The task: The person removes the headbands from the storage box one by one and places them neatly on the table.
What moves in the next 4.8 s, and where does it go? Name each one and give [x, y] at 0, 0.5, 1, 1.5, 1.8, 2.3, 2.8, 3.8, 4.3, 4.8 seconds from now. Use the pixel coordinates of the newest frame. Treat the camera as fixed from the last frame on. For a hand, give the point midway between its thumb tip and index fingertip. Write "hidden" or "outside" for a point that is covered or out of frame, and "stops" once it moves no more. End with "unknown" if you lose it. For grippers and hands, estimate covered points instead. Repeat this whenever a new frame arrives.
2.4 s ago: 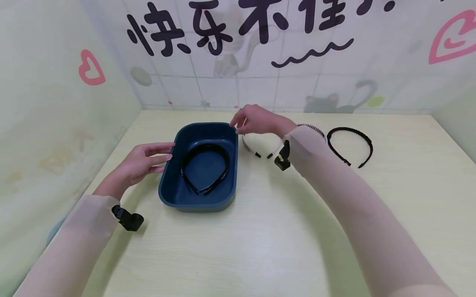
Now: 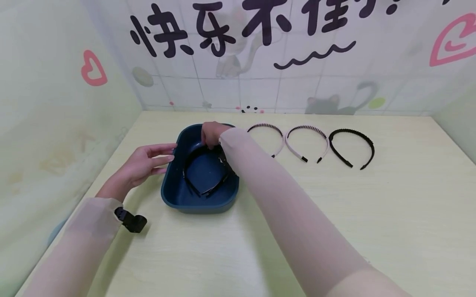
black toothed headband: [207, 170] [207, 168] [208, 167] [210, 158] [214, 151] [233, 142] [262, 149] [271, 181] [268, 184] [266, 186]
right hand: [199, 145] [199, 143] [201, 138] [204, 128] [206, 121] [222, 115] [249, 119] [259, 156] [257, 160] [255, 163]

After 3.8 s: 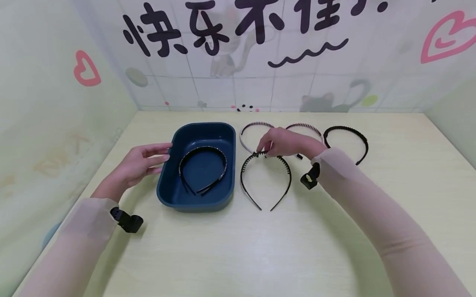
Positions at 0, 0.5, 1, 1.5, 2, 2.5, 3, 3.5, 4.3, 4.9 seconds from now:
right hand: [254, 154] [253, 158] [250, 161] [251, 163] [250, 160] [241, 147] [219, 139] [200, 139] [193, 144] [195, 148]

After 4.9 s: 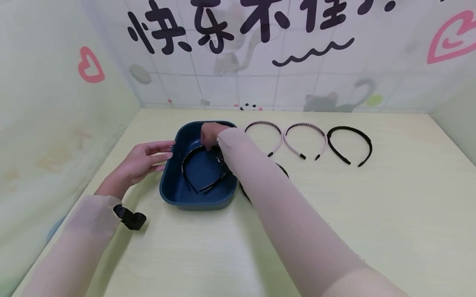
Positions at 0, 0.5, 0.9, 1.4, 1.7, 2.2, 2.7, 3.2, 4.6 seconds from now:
black headband with silver accents: [205, 168] [206, 168] [206, 167] [203, 167] [203, 165] [206, 159] [213, 157] [226, 155] [297, 163]
right hand: [198, 146] [200, 146] [199, 142] [196, 142] [196, 139] [199, 129] [206, 124] [219, 120] [286, 135]

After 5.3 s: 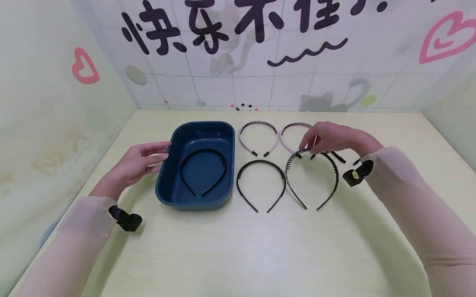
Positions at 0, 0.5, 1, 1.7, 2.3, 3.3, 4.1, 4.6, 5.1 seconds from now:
black headband with silver accents: [312, 177] [314, 187] stops
right hand: [298, 151] [298, 160] [297, 163] [297, 164] [295, 160] [240, 141] [188, 142] [177, 144] [177, 148]

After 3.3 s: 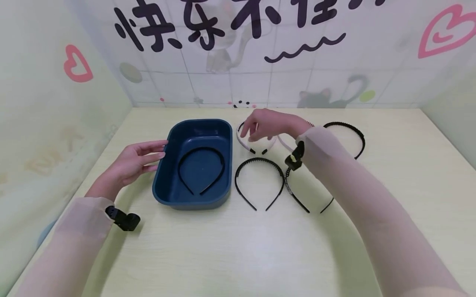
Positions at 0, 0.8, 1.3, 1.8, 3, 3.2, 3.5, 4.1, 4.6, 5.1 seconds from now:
black toothed headband: [201, 169] [201, 169] [201, 169] [200, 169] [201, 171] [201, 171] [201, 170] [197, 166] [194, 162] [195, 156]
right hand: [238, 139] [185, 141] [173, 143] [174, 146] [189, 149] [189, 149] [188, 147] [187, 140] [185, 135] [184, 127]

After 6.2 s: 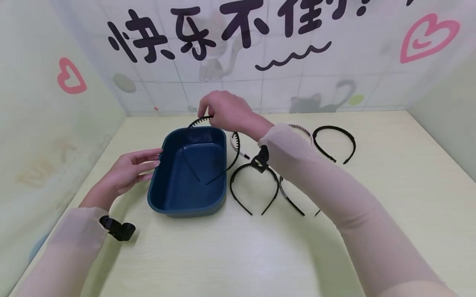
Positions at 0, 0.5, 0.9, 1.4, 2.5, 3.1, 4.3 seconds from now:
black toothed headband: [210, 148] [241, 145] [266, 150] [294, 155] [348, 170] [357, 183] [355, 190]
right hand: [200, 118] [231, 118] [255, 123] [279, 130] [327, 146] [334, 161] [332, 168]

